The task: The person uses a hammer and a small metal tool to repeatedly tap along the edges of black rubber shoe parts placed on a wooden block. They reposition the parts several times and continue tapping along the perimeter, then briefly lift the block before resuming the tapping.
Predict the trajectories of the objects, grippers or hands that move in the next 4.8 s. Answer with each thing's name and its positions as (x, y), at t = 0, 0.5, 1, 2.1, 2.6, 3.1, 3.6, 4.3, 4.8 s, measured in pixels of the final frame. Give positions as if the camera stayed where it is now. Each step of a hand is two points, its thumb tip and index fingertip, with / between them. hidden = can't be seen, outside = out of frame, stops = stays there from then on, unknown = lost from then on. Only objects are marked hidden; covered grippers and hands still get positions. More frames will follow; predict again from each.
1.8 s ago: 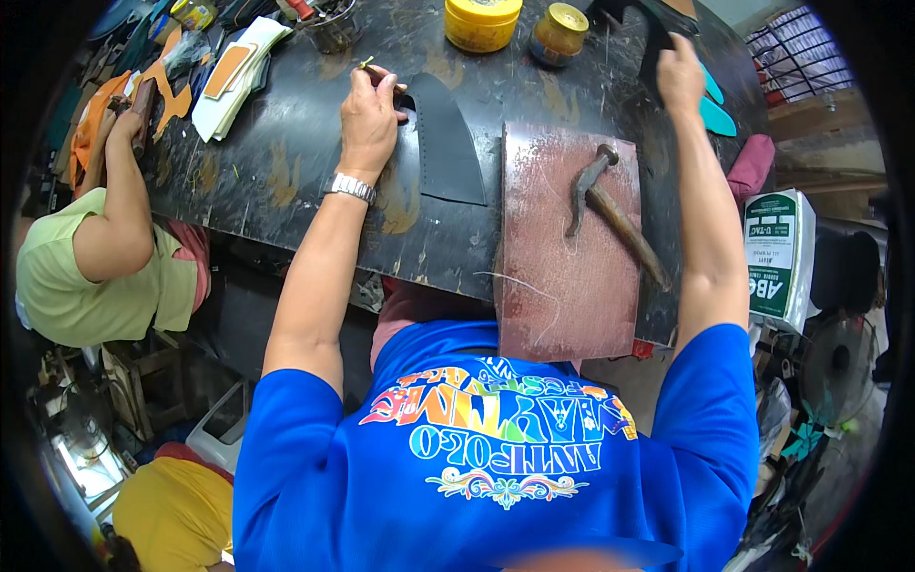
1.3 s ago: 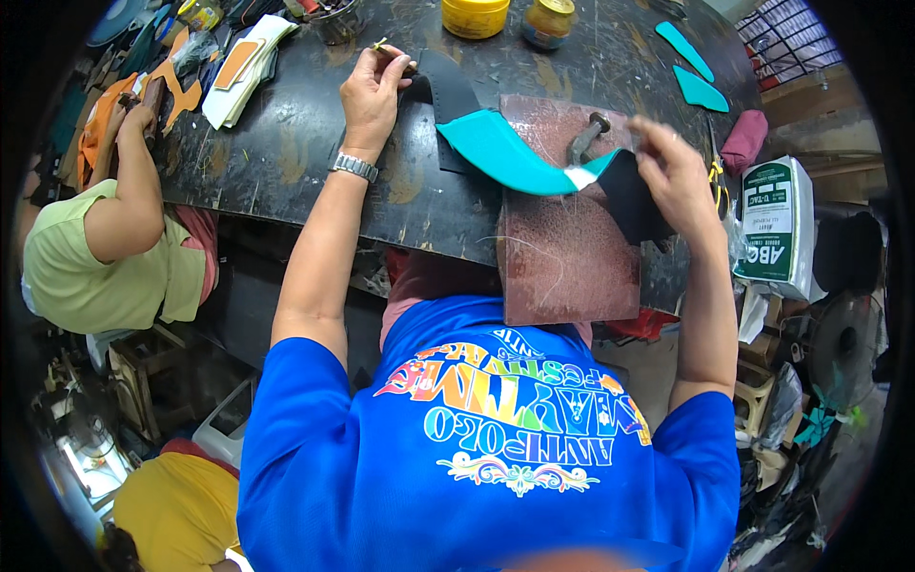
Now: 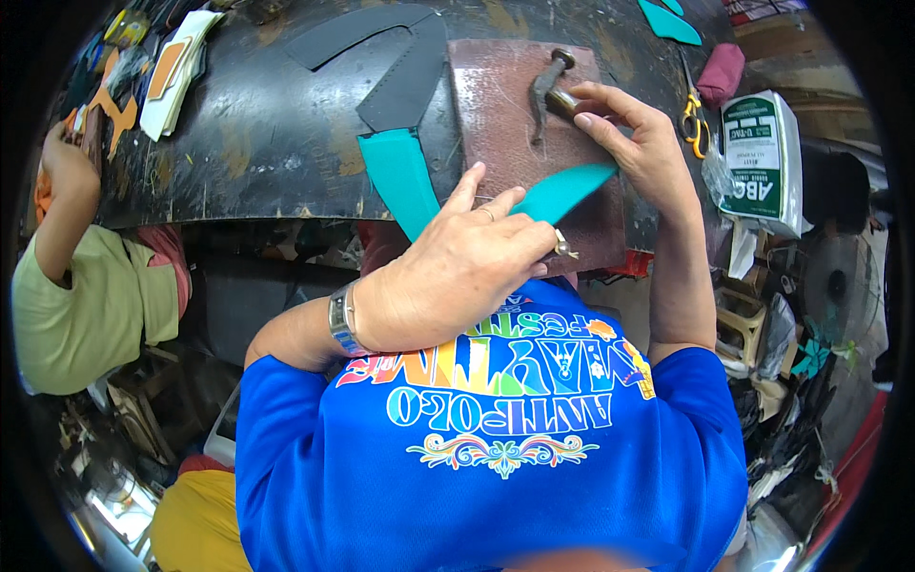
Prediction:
wooden-handled hammer: (563, 104) (596, 109) (649, 124) (654, 135) stops
small metal punch tool: (560, 245) (460, 128) (550, 118) (530, 31) (433, 112) (402, 158) (422, 161) (439, 155) (433, 95)
black U-shaped shoe upper with teal lining: (543, 203) (510, 148) (557, 137) (553, 54) (534, 146) (544, 200) stops
left hand: (532, 263)/(538, 247) (464, 155)/(454, 144) (506, 130)/(524, 113) (531, 68)/(519, 51) (435, 109)/(434, 98) (408, 160)/(407, 149) (432, 166)/(433, 155) (450, 163)/(450, 149) (448, 103)/(447, 87)
right hand: (579, 122)/(575, 97) (628, 158)/(636, 134) (619, 171)/(630, 137) (613, 168)/(623, 138) (604, 149)/(597, 151) (779, 314)/(748, 156) (763, 511)/(845, 410) (741, 542)/(789, 529) (657, 251)/(651, 179)

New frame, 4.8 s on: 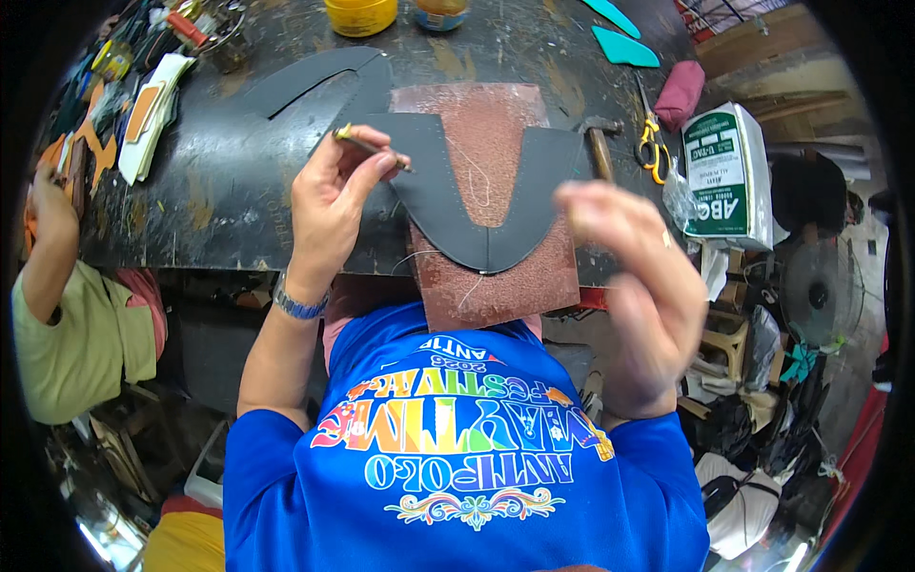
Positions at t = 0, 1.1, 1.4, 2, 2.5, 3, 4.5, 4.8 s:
wooden-handled hammer: (600, 152) (624, 149) (635, 124) (545, 120) (530, 99) (515, 153) (671, 109) (541, 136)
small metal punch tool: (372, 149) (420, 90) (421, 91) (434, 93) (456, 101) (428, 81) (462, 99) (437, 84)
left hand: (386, 156)/(385, 139) (431, 103)/(427, 97) (433, 105)/(429, 97) (437, 112)/(437, 101) (445, 117)/(445, 103) (436, 95)/(431, 86) (454, 116)/(448, 103) (441, 100)/(436, 90)
right hand: (589, 294)/(580, 217) (626, 168)/(636, 152) (626, 158)/(634, 132) (545, 162)/(551, 114) (537, 154)/(535, 92) (517, 195)/(516, 138) (610, 161)/(626, 78) (540, 191)/(544, 134)

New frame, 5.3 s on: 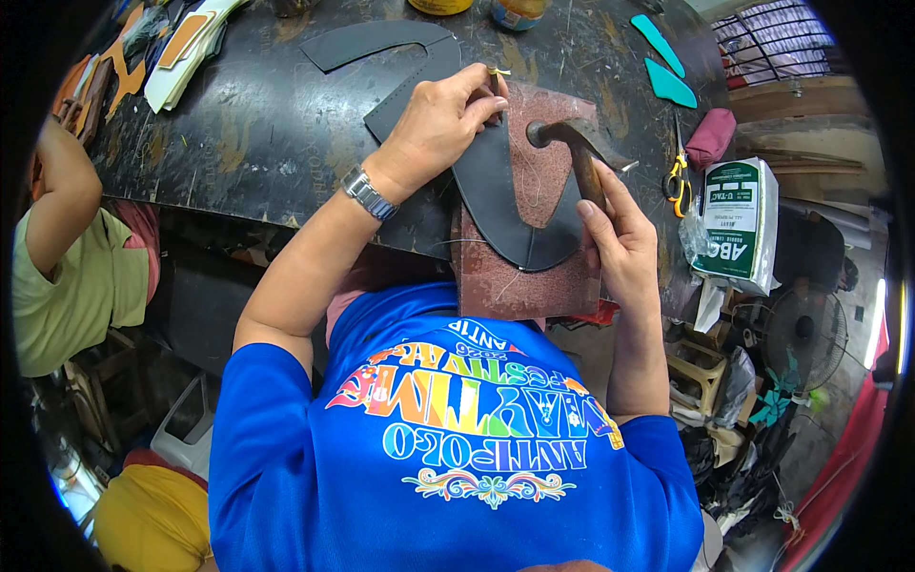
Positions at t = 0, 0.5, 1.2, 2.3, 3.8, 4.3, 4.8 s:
wooden-handled hammer: (585, 166) (580, 165) (613, 150) (621, 148) (560, 201) (620, 170) (604, 175)
small metal punch tool: (495, 83) (503, 92) (499, 81) (502, 96) (509, 93) (505, 109) (513, 108)
left hand: (503, 101)/(497, 94) (505, 109)/(501, 98) (503, 99)/(500, 92) (506, 113)/(502, 103) (507, 112)/(506, 102) (507, 126)/(504, 113) (508, 130)/(509, 115)
right hand: (579, 209)/(589, 172) (575, 208)/(582, 172) (605, 191)/(622, 135) (612, 198)/(626, 147) (576, 222)/(583, 173) (610, 218)/(620, 171) (601, 213)/(612, 164)

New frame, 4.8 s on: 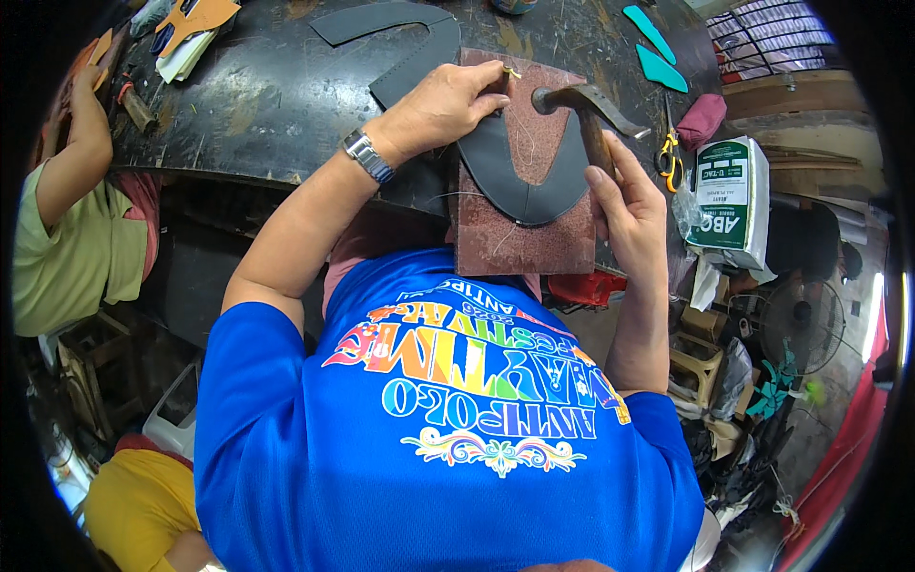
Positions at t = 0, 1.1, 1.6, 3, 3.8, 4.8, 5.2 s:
wooden-handled hammer: (593, 134) (752, 174) (625, 141) (623, 144) (629, 153) (624, 170) (589, 183)
small metal punch tool: (508, 79) (527, 97) (499, 87) (497, 89) (500, 96) (504, 106) (498, 116)
left hand: (503, 98)/(503, 85) (513, 115)/(517, 99) (501, 104)/(499, 94) (503, 103)/(502, 97) (504, 114)/(500, 107) (506, 126)/(498, 112) (496, 133)/(499, 128)
right hand: (591, 168)/(601, 126) (720, 201)/(749, 141) (612, 182)/(624, 138) (611, 191)/(621, 147) (615, 205)/(626, 162) (608, 219)/(616, 176) (588, 231)/(593, 193)

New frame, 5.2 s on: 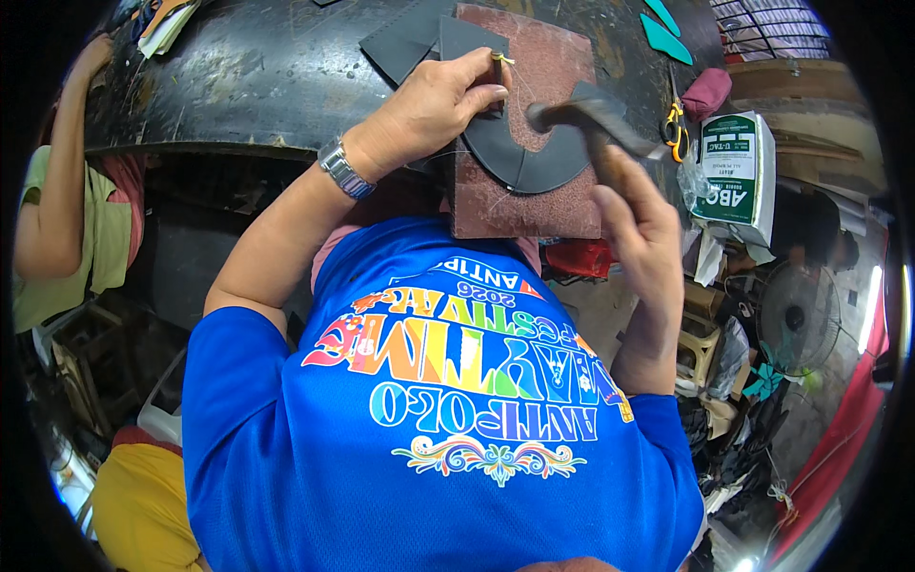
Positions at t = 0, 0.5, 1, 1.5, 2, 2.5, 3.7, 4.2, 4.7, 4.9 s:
wooden-handled hammer: (598, 143) (680, 150) (658, 143) (805, 271) (640, 151) (737, 170) (644, 166) (646, 155) (557, 144) (559, 144)
small metal punch tool: (499, 71) (523, 88) (502, 72) (536, 97) (505, 88) (541, 108) (525, 100) (530, 92) (490, 24) (498, 47)
black U-shaped shoe upper with teal lining: (523, 170) (523, 170) (523, 170) (523, 170) (523, 170) (523, 170) (523, 170) (523, 170) (498, 114) (497, 114)
left hand: (497, 89)/(499, 84) (511, 108)/(516, 90) (504, 92)/(500, 84) (518, 115)/(525, 100) (507, 106)/(501, 93) (516, 124)/(523, 107) (516, 122)/(519, 109) (522, 117)/(529, 99) (501, 39)/(507, 32) (497, 60)/(498, 54)
right hand: (597, 194)/(602, 154) (676, 207)/(685, 145) (641, 190)/(658, 137) (763, 261)/(758, 168) (626, 200)/(642, 148) (695, 238)/(691, 169) (654, 216)/(662, 161) (631, 205)/(641, 160) (558, 180)/(566, 141) (561, 183)/(567, 148)

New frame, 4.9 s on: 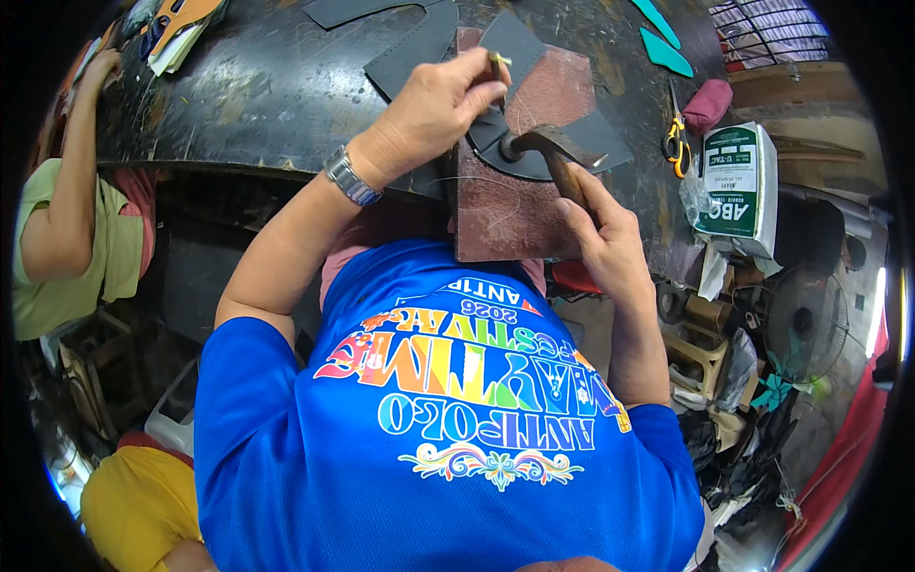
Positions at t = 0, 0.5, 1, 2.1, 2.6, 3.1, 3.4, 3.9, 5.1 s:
wooden-handled hammer: (559, 166) (583, 161) (793, 233) (612, 152) (639, 144) (625, 141) (652, 179) hidden (631, 189)
small metal punch tool: (497, 71) (493, 80) (531, 92) (497, 85) (521, 90) (492, 75) (492, 95) (403, 142) (530, 81)
black U-shaped shoe upper with teal lining: (495, 143) (502, 146) (502, 146) (502, 146) (502, 146) (502, 146) (502, 146) (498, 137) (545, 105)
left hand: (497, 84)/(499, 77) (498, 95)/(496, 87) (513, 114)/(513, 98) (497, 100)/(496, 91) (509, 113)/(508, 99) (498, 86)/(494, 81) (490, 115)/(494, 105) (410, 147)/(415, 138) (528, 88)/(533, 86)
right hand: (561, 205)/(567, 169) (581, 207)/(587, 167) (715, 221)/(728, 145) (606, 197)/(613, 161) (640, 193)/(645, 149) (622, 184)/(632, 154) (642, 199)/(659, 178) (505, 112)/(455, 90) (633, 215)/(649, 198)

